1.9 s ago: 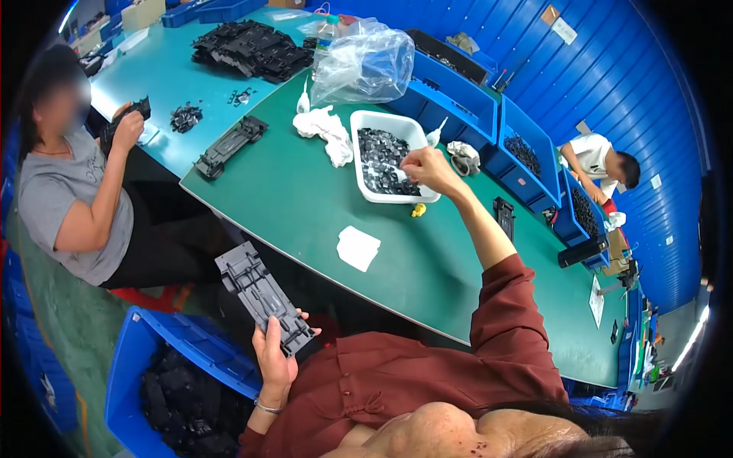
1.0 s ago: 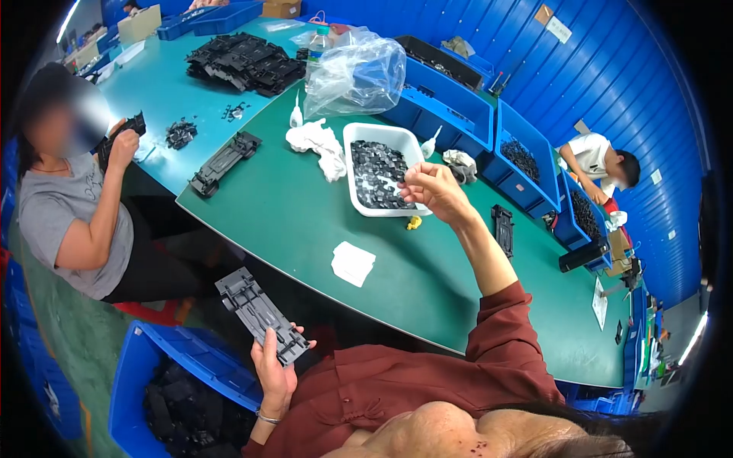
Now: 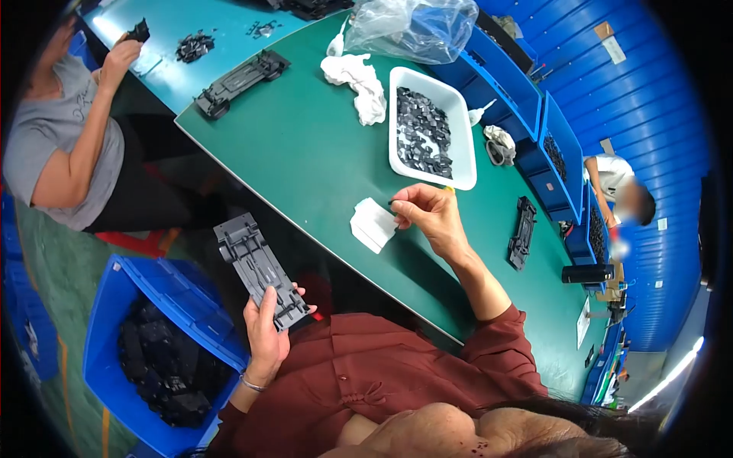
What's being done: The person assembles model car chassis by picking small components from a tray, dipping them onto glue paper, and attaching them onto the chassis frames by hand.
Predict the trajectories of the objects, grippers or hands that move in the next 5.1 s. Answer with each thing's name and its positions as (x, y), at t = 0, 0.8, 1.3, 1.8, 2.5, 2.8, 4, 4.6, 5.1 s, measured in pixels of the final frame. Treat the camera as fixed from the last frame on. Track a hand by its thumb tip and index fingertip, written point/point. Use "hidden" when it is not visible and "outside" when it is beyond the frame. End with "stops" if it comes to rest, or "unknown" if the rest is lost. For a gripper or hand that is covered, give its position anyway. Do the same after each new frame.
small black component: (391, 202) (371, 202) (369, 203) (371, 202) (371, 201) (372, 201) hidden (392, 191) (396, 199)
right hand: (394, 204)/(392, 202) (379, 205)/(380, 201) (378, 206)/(378, 201) (378, 207)/(378, 201) (379, 207)/(378, 200) (385, 204)/(380, 197) (387, 208)/(383, 205) (399, 193)/(396, 192) (405, 195)/(403, 201)

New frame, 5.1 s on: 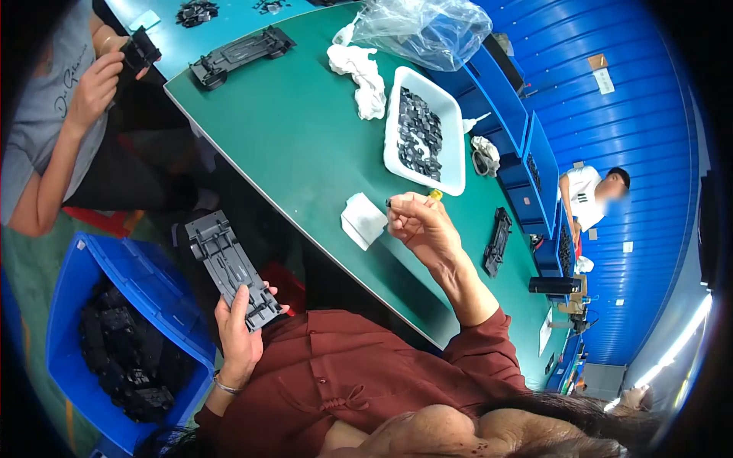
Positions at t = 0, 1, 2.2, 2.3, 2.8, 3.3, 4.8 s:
black model car chassis: hidden hidden (231, 270) (231, 269) (236, 271) (247, 280) (250, 265)
small black component: (388, 203) (357, 200) hidden hidden (400, 235) (393, 252) hidden
right hand: (398, 200)/(395, 205) (366, 204)/(365, 199) (388, 235)/(384, 220) (389, 237)/(384, 221) (407, 236)/(405, 236) (401, 250)/(399, 254) (274, 325)/(272, 324)

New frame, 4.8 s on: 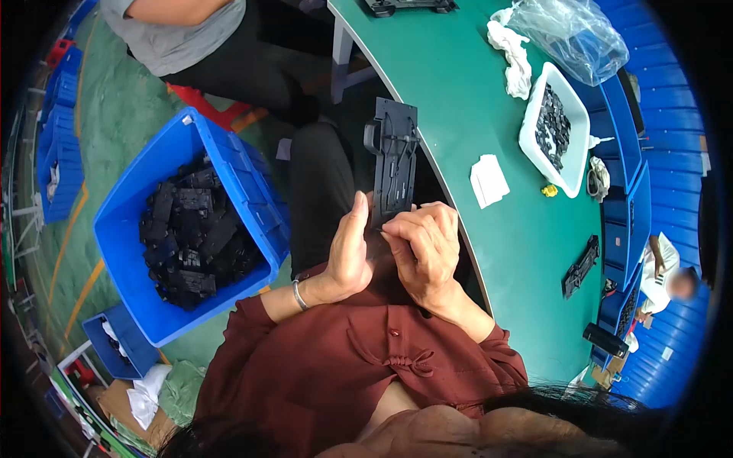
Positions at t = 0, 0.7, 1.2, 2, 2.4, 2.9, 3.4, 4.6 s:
black model car chassis: (393, 166) (407, 161) (449, 154) (490, 183) (492, 186) (493, 187) (489, 189) (481, 186)
left hand: (355, 193)/(393, 202) (362, 190)/(415, 195) (400, 179)/(453, 190) (440, 204)/(481, 212) (443, 209)/(483, 218) (443, 209)/(482, 220) (439, 215)/(478, 227) (438, 218)/(473, 231)
right hand: (389, 232)/(394, 226) (401, 239)/(404, 237) (435, 245)/(448, 238) (462, 269)/(479, 264) (457, 270)/(475, 263) (459, 271)/(476, 262) (453, 266)/(467, 261) (443, 259)/(450, 260)

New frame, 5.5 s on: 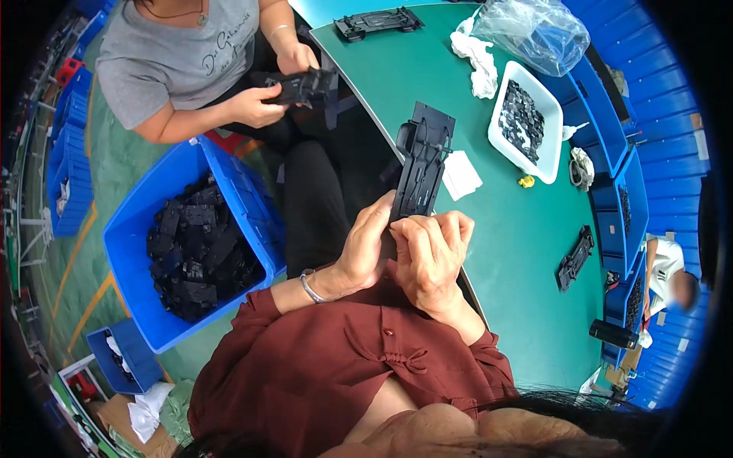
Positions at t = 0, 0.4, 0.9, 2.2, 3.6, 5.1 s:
black model car chassis: (421, 166) (407, 164) (389, 168) (379, 163) (316, 171) (343, 162)
left hand: (388, 198)/(416, 199) (373, 200)/(408, 190) (359, 197)/(389, 191) (349, 190)/(377, 189) (290, 178)/(329, 171) (315, 184)/(344, 184)
right hand: (402, 234)/(401, 223) (390, 229)/(390, 223) (373, 232)/(372, 218) (364, 221)/(364, 209) (369, 203)/(365, 188) (334, 204)/(333, 197)

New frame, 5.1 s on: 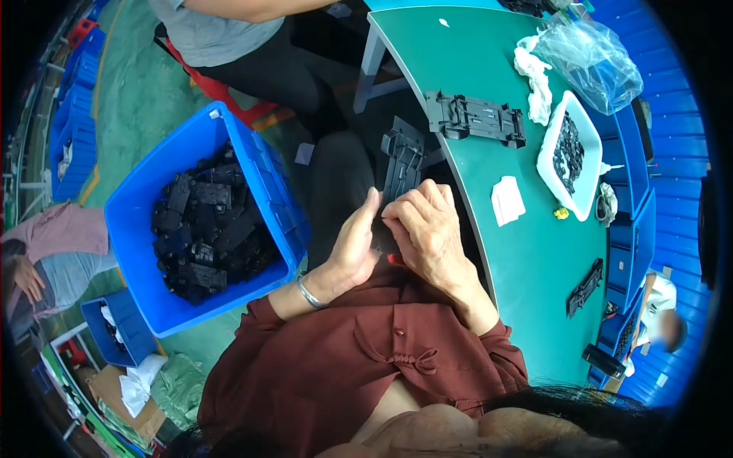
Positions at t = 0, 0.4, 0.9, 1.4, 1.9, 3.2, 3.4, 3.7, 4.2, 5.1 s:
black model car chassis: (401, 172) (408, 171) (410, 172) (402, 179) (377, 196) (407, 82) (402, 47) (398, 16) (419, 5) (417, 6)
left hand: (367, 191)/(398, 195) (371, 193)/(393, 206) (374, 193)/(393, 206) (370, 196)/(397, 201) (348, 194)/(393, 196) (386, 76)/(431, 82) (383, 41)/(418, 49) (381, 1)/(413, 17) outside/(432, 6) outside/(424, 5)
right hand: (391, 219)/(393, 214) (392, 224)/(390, 216) (393, 226)/(391, 216) (389, 226)/(389, 217) (432, 235)/(431, 227) (446, 232)/(450, 227) stops

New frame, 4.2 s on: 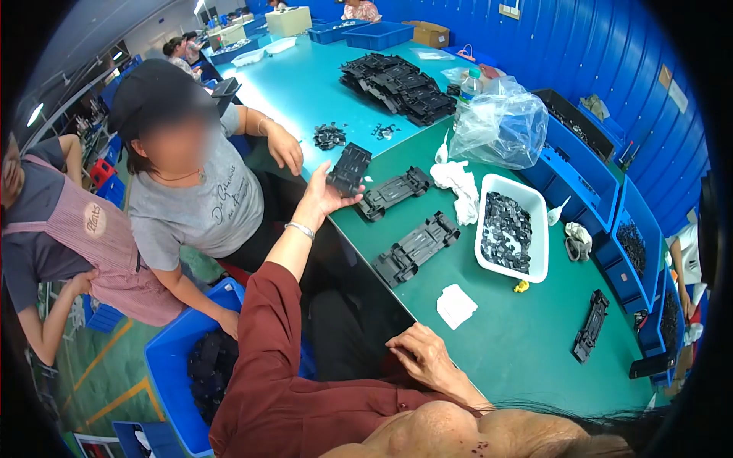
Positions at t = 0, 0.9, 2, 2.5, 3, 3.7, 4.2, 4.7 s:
black model car chassis: (349, 168) (349, 169) (325, 151) stops
left hand: (323, 160)/(354, 169) (312, 159)/(350, 169) (304, 193)/(338, 196) (322, 366)/(432, 452) (385, 381)/outside (315, 371)/(324, 366) (237, 372)/(236, 366) (264, 382)/(251, 366)
right hand: (395, 351)/(393, 345) (394, 351)/(392, 345) (395, 352)/(392, 346) (397, 357)/(395, 350) (445, 377)/(445, 369) (526, 246)/(526, 245) (524, 220)/(519, 211) (521, 224)/(522, 221)

